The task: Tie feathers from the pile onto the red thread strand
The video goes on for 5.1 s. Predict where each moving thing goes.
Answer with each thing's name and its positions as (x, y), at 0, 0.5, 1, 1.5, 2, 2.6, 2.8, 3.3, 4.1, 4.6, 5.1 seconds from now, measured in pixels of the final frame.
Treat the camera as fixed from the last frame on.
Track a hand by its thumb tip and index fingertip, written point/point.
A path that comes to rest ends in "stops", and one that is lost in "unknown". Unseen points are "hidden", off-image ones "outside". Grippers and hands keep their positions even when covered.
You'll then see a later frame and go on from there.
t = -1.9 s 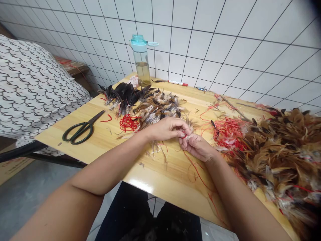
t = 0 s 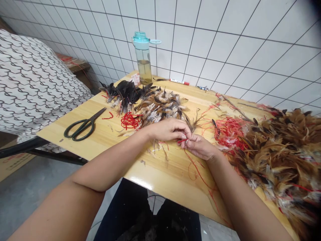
small bunch of brown feathers: (194, 126) (193, 127) (193, 123) (192, 120) (190, 118) (194, 124) (191, 125) (185, 131) stops
left hand: (186, 137)/(190, 140) (180, 144)/(189, 143) (190, 132)/(189, 134) (190, 129)/(189, 130) (185, 128)/(191, 129) (185, 126)/(190, 128) (183, 124)/(187, 126) (182, 129)/(185, 131) (182, 131)/(184, 132) stops
right hand: (188, 144)/(183, 146) (186, 145)/(183, 149) (187, 137)/(182, 141) (189, 131)/(190, 139) (184, 133)/(186, 135) (185, 129)/(186, 137) (184, 131)/(184, 136) (186, 131)/(185, 130) (188, 132)/(185, 133) stops

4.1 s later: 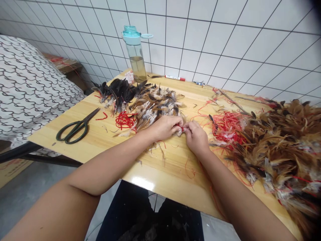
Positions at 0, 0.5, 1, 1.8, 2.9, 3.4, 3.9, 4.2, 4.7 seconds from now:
small bunch of brown feathers: (182, 127) (183, 125) (183, 127) (184, 127) (185, 126) (186, 126) (185, 126) (185, 122) (187, 122)
right hand: (185, 128)/(182, 130) (185, 130)/(182, 129) (184, 130)/(183, 132) (187, 132)/(184, 135) (191, 133)/(188, 134) (188, 132)/(190, 133) (188, 132)/(189, 133) (188, 130)/(191, 131) (184, 125)/(189, 132)

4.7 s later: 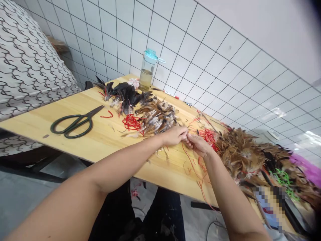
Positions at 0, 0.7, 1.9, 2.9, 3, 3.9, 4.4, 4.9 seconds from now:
small bunch of brown feathers: (189, 132) (202, 125) (235, 152) hidden hidden hidden hidden hidden
long red thread strand: (192, 164) (195, 165) (211, 169) (207, 165) (204, 163) (194, 145) (179, 147) (178, 146)
left hand: (185, 137)/(183, 138) (188, 138)/(193, 136) (180, 142)/(180, 144) (196, 160)/(206, 154) (199, 164)/(213, 151) (188, 143)/(191, 138) (182, 119)/(184, 118) (141, 122)/(143, 121)
right hand: (187, 134)/(187, 140) (192, 133)/(198, 135) (229, 161)/(236, 165) (221, 115)/(224, 118) (210, 102)/(211, 105) (198, 120)/(197, 123) (186, 126)/(184, 127) (184, 127)/(181, 130)

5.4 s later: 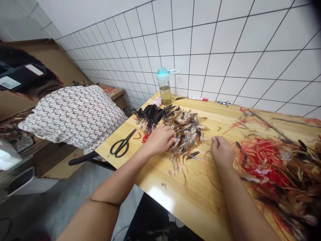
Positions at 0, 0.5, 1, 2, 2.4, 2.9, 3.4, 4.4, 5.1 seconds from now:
long red thread strand: (206, 167) (206, 167) (206, 180) (204, 174) (201, 176) (199, 174) (197, 171) (195, 174) (193, 176)
small bunch of brown and grey feathers: hidden hidden hidden (203, 136) (193, 140) (201, 136) (196, 137) (193, 138) (193, 139)
left hand: (175, 139)/(173, 140) (177, 137)/(178, 139) (188, 143)/(188, 145) (192, 152)/(193, 154) (189, 143)/(189, 142) (187, 141)/(189, 139) (185, 142)/(188, 138) (187, 141)/(187, 138) (184, 136)/(185, 133)
right hand: (214, 139)/(213, 140) (208, 139)/(206, 136) (190, 146)/(190, 146) (204, 139)/(203, 142) (191, 145)/(190, 147) (197, 139)/(197, 141) (192, 142)/(192, 145) (190, 143)/(190, 145) (189, 146)/(191, 147)

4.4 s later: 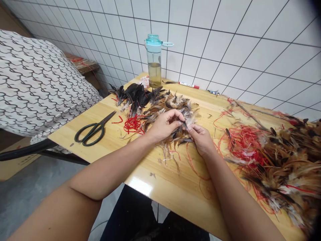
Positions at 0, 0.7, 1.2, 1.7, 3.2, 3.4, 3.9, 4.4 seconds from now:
small bunch of brown and grey feathers: (190, 121) (190, 123) (188, 126) hidden (188, 127) (186, 126) (195, 120) (205, 116)
left hand: (183, 124)/(183, 120) (180, 119)/(180, 116) (186, 128)/(181, 128) (186, 138)/(186, 138) (179, 125)/(178, 125) (182, 127)/(179, 127) (181, 136)/(180, 136) (180, 134)/(178, 136)
right hand: (186, 126)/(184, 130) (186, 129)/(186, 132) (178, 133)/(180, 135) unknown

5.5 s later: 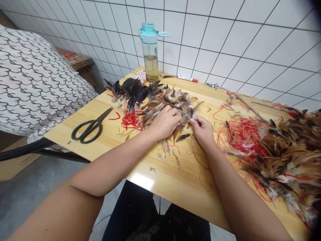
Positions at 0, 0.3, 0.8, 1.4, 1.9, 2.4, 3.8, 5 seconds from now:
small bunch of brown and grey feathers: (194, 113) (189, 116) (185, 119) (188, 115) (184, 118) (181, 115) (194, 111) (187, 113)
left hand: (181, 121)/(180, 123) (179, 118)/(177, 120) (181, 119)/(177, 119) (181, 117)/(181, 118) (184, 122)/(178, 124) (187, 116)/(179, 117) (184, 131)/(182, 133) (177, 118)/(179, 120)
right hand: (190, 120)/(189, 123) (187, 122)/(188, 126) (182, 124)/(183, 128) (185, 121)/(185, 126) (180, 125)/(178, 128) (180, 124)/(179, 126) (192, 117)/(191, 120) (185, 120)/(185, 123)

